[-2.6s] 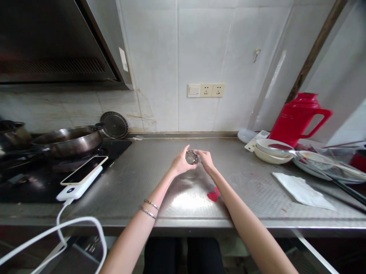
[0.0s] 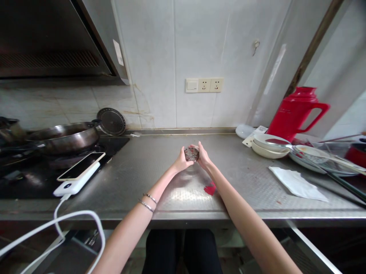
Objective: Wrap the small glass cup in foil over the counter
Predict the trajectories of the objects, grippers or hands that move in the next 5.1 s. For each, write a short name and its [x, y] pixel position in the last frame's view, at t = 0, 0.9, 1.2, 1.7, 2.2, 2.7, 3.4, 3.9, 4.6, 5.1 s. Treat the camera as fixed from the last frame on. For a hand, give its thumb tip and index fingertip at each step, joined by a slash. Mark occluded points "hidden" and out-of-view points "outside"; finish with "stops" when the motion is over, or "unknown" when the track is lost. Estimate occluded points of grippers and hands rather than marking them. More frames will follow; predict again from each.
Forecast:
left hand: [197, 163]/[186, 146] [197, 160]/[188, 146] [197, 160]/[192, 149] [196, 159]/[185, 145] [197, 157]/[191, 146] [194, 153]/[190, 146] [195, 156]/[184, 145] [198, 162]/[193, 151] [196, 161]/[187, 147] [199, 162]/[192, 151]

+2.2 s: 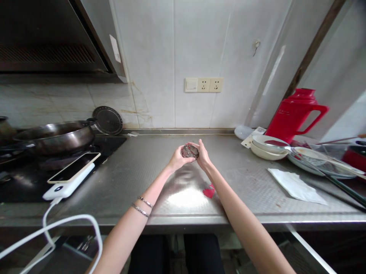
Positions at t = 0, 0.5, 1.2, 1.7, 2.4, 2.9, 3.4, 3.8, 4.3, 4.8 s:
left hand: [196, 159]/[190, 147] [193, 155]/[189, 147] [194, 158]/[182, 146] [196, 164]/[192, 153] [195, 163]/[186, 148] [198, 164]/[191, 152] [197, 161]/[184, 147] [197, 160]/[191, 149] [194, 156]/[182, 146] [195, 154]/[184, 146]

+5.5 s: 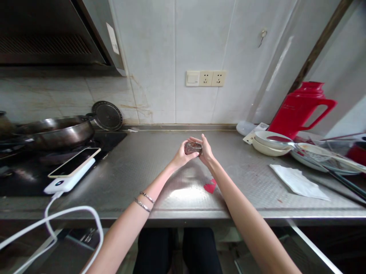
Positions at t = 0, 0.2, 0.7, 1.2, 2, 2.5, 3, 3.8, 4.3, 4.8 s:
small clear glass cup: [193, 148] [190, 147] [192, 148] [189, 147] [188, 145] [193, 147] [188, 147] [188, 145] [187, 144] [183, 142]
left hand: [199, 154]/[192, 142] [198, 154]/[187, 141] [196, 152]/[194, 146] [198, 154]/[188, 143] [196, 151]/[184, 142] [196, 152]/[192, 143] [197, 154]/[186, 143] [195, 153]/[188, 143] [194, 150]/[188, 141] [192, 148]/[183, 140]
right hand: [202, 135]/[190, 138] [201, 136]/[192, 137] [202, 135]/[191, 138] [200, 135]/[192, 137] [199, 137]/[191, 138] [204, 135]/[193, 137] [200, 136]/[191, 137] [203, 134]/[195, 136] [198, 139]/[198, 141] [195, 141]/[192, 141]

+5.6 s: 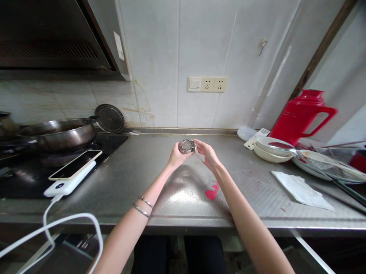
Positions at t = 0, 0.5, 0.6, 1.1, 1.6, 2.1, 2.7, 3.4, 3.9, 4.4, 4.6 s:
small clear glass cup: [186, 146] [192, 149] [193, 149] [195, 153] [196, 154] [197, 157] [195, 152] stops
crumpled white tissue: [200, 154] [203, 152] [202, 149] [199, 142] [198, 143] [204, 150] stops
left hand: [194, 153]/[185, 143] [199, 157]/[192, 146] [199, 157]/[193, 145] [199, 165]/[194, 146] [199, 166]/[196, 146] [200, 169]/[199, 149] [200, 163]/[196, 146] stops
right hand: [197, 143]/[193, 140] [200, 145]/[198, 136] [200, 145]/[200, 135] [200, 143]/[202, 140] [200, 144]/[202, 142] [201, 141]/[201, 146] [201, 146]/[202, 140] [205, 143]/[201, 144] [203, 146]/[200, 143] [201, 143]/[193, 143] [200, 143]/[194, 140]

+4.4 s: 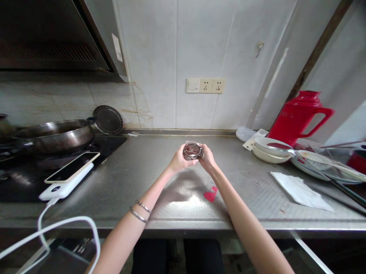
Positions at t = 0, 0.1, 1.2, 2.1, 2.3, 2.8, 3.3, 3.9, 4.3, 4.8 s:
crumpled white tissue: [201, 149] [201, 151] [197, 145] [197, 146] [194, 145] [193, 145] [194, 148] stops
left hand: [198, 162]/[192, 145] [199, 162]/[193, 145] [200, 163]/[195, 147] [199, 162]/[196, 152] [199, 164]/[191, 150] [198, 159]/[195, 149] [199, 163]/[193, 153] [198, 160]/[195, 150] [197, 158]/[190, 150] [193, 152]/[189, 149]
right hand: [199, 145]/[192, 145] [199, 144]/[193, 142] [203, 141]/[192, 144] stops

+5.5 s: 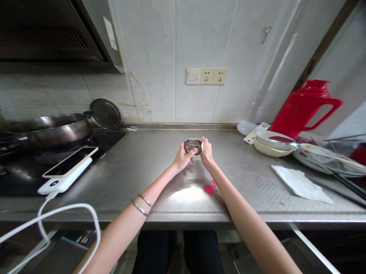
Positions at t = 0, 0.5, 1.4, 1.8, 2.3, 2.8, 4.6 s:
crumpled white tissue: [200, 142] [200, 144] [198, 144] [197, 144] [198, 143] [202, 151] hidden
left hand: [197, 149]/[192, 146] [198, 150]/[191, 146] [199, 156]/[192, 149] [195, 149]/[186, 144] [199, 154]/[190, 147] [200, 157]/[193, 148] [202, 161]/[195, 150]
right hand: [203, 138]/[200, 146] [204, 134]/[193, 144] unknown

